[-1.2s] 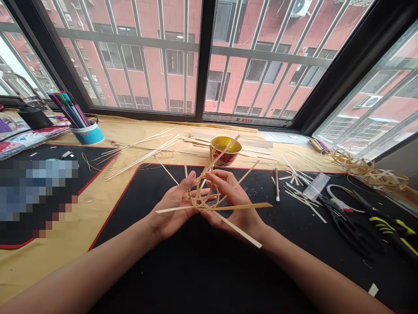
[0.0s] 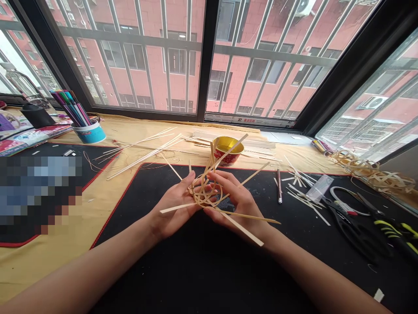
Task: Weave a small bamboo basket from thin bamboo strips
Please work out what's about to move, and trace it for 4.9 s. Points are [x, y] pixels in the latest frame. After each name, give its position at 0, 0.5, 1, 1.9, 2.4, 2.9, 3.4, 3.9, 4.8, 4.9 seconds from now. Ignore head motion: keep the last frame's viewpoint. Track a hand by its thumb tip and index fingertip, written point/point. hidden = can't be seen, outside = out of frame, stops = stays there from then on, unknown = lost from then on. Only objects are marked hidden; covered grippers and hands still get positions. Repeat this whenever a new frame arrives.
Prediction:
partly woven bamboo basket with loose strip ends: [206, 192] [207, 191] [208, 190] [217, 179] [225, 177] [224, 180] [219, 183] [215, 181] stops
left hand: [194, 173]/[214, 175] [195, 171]/[216, 175] [198, 175]/[215, 175] [195, 167]/[214, 171] [212, 191]/[205, 177] [214, 194]/[209, 183] [211, 189]/[200, 174] [209, 188]/[197, 173] stops
right hand: [206, 208]/[206, 174] [206, 207]/[205, 173] [207, 207]/[205, 174] [223, 185]/[214, 170] [243, 157]/[221, 169] [240, 165]/[214, 176] [220, 193]/[210, 184] [214, 193]/[214, 180] [213, 192]/[211, 182] [211, 195]/[210, 182]

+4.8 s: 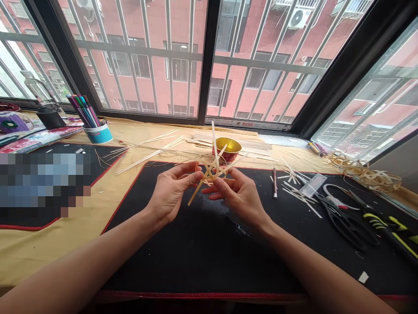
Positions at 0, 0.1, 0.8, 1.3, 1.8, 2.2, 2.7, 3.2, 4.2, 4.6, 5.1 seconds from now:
left hand: [206, 171]/[200, 165] [207, 173]/[199, 165] [207, 174]/[198, 167] [207, 173]/[193, 163] [207, 175]/[202, 168] [213, 174]/[204, 176] [217, 181]/[210, 180] [217, 185]/[214, 184] [217, 186]/[214, 183] [216, 186]/[210, 156] [213, 187]/[202, 149]
right hand: [212, 180]/[210, 174] [210, 182]/[209, 174] [210, 182]/[209, 178] [226, 167]/[217, 176] [216, 180]/[208, 182] [215, 180]/[205, 183] [220, 177]/[214, 179] [219, 181]/[215, 181] [223, 177]/[220, 177] [230, 165]/[228, 169] [230, 167]/[224, 169]

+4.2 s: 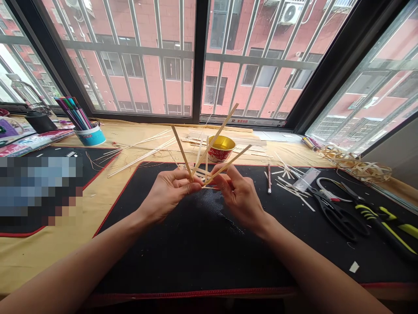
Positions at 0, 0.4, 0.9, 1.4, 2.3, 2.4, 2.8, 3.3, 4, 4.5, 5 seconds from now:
partly woven bamboo basket with loose strip ends: [202, 175] [209, 167] [205, 166] [201, 167] [200, 169] [201, 168] [201, 168] [201, 167] [193, 149] [197, 162] [203, 168]
left hand: [207, 185]/[205, 182] [206, 185]/[201, 155] [204, 185]/[191, 148] [199, 179]/[200, 162] [195, 163]/[206, 167] [195, 163]/[205, 168] [195, 162]/[203, 174] [194, 160]/[202, 176] [193, 164]/[192, 163] [195, 169]/[196, 168] [191, 166]/[192, 170]
right hand: [214, 176]/[211, 176] [220, 163]/[220, 167] [220, 165]/[216, 168] [216, 174]/[215, 175] [216, 175]/[214, 177] [216, 176]/[213, 176] [215, 176]/[213, 176] [217, 174]/[215, 174] [221, 183]/[220, 182] [210, 176]/[212, 171] [207, 181]/[215, 167]

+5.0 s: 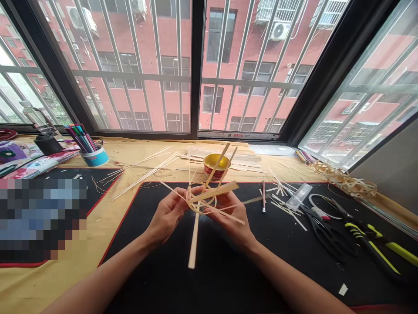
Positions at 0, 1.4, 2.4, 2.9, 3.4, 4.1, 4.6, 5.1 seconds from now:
partly woven bamboo basket with loose strip ends: [201, 198] [204, 189] [209, 222] [204, 253] [214, 258] [208, 283] [208, 284] [207, 287]
left hand: [191, 199]/[192, 201] [191, 195]/[182, 186] [203, 233]/[206, 227] [208, 307]/[217, 281] unknown
right hand: [205, 211]/[213, 194] [215, 195]/[217, 198] [222, 233]/[219, 225] [217, 271]/[225, 248] [238, 260]/[240, 241] [237, 277]/[235, 253] [235, 281]/[236, 259] [236, 280]/[234, 266]

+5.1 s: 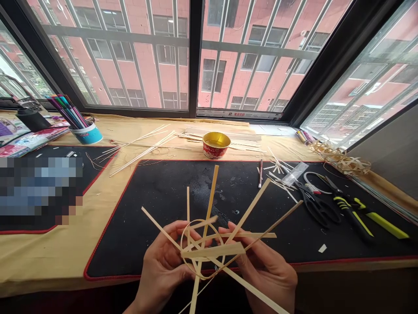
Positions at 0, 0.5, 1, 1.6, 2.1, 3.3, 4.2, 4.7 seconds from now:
partly woven bamboo basket with loose strip ends: [202, 247] [201, 249] [199, 250] [198, 217] stops
left hand: [204, 266]/[188, 227] [206, 266]/[189, 227] [203, 265]/[186, 224] [190, 246]/[164, 230] [206, 248]/[193, 219] [190, 239]/[189, 222] [188, 239]/[191, 227] [183, 239]/[192, 236]
right hand: [229, 241]/[229, 230] [223, 245]/[222, 237] [222, 246]/[225, 229] [220, 221]/[223, 218] [217, 229]/[222, 226] [214, 231]/[217, 232] [216, 231]/[217, 232] [218, 231]/[219, 232]

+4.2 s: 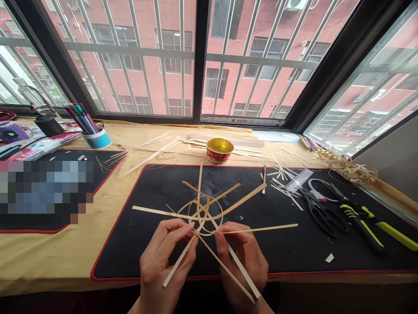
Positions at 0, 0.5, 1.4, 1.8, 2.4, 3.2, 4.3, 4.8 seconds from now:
partly woven bamboo basket with loose strip ends: [204, 216] [203, 218] [198, 227] [202, 227] [211, 224] [208, 230] [211, 246] [211, 251]
left hand: [194, 241]/[197, 229] [189, 242]/[197, 238] [189, 263]/[200, 253] [200, 284]/[214, 258] [198, 257]/[184, 227] [207, 249]/[203, 223] [206, 259]/[206, 239] [205, 260]/[206, 257]
right hand: [220, 235]/[222, 235] [223, 235]/[224, 235] [219, 237]/[225, 228] [223, 237]/[228, 239] [231, 223]/[233, 222] [240, 249]/[249, 227] [219, 254]/[221, 262] [223, 258]/[225, 264]

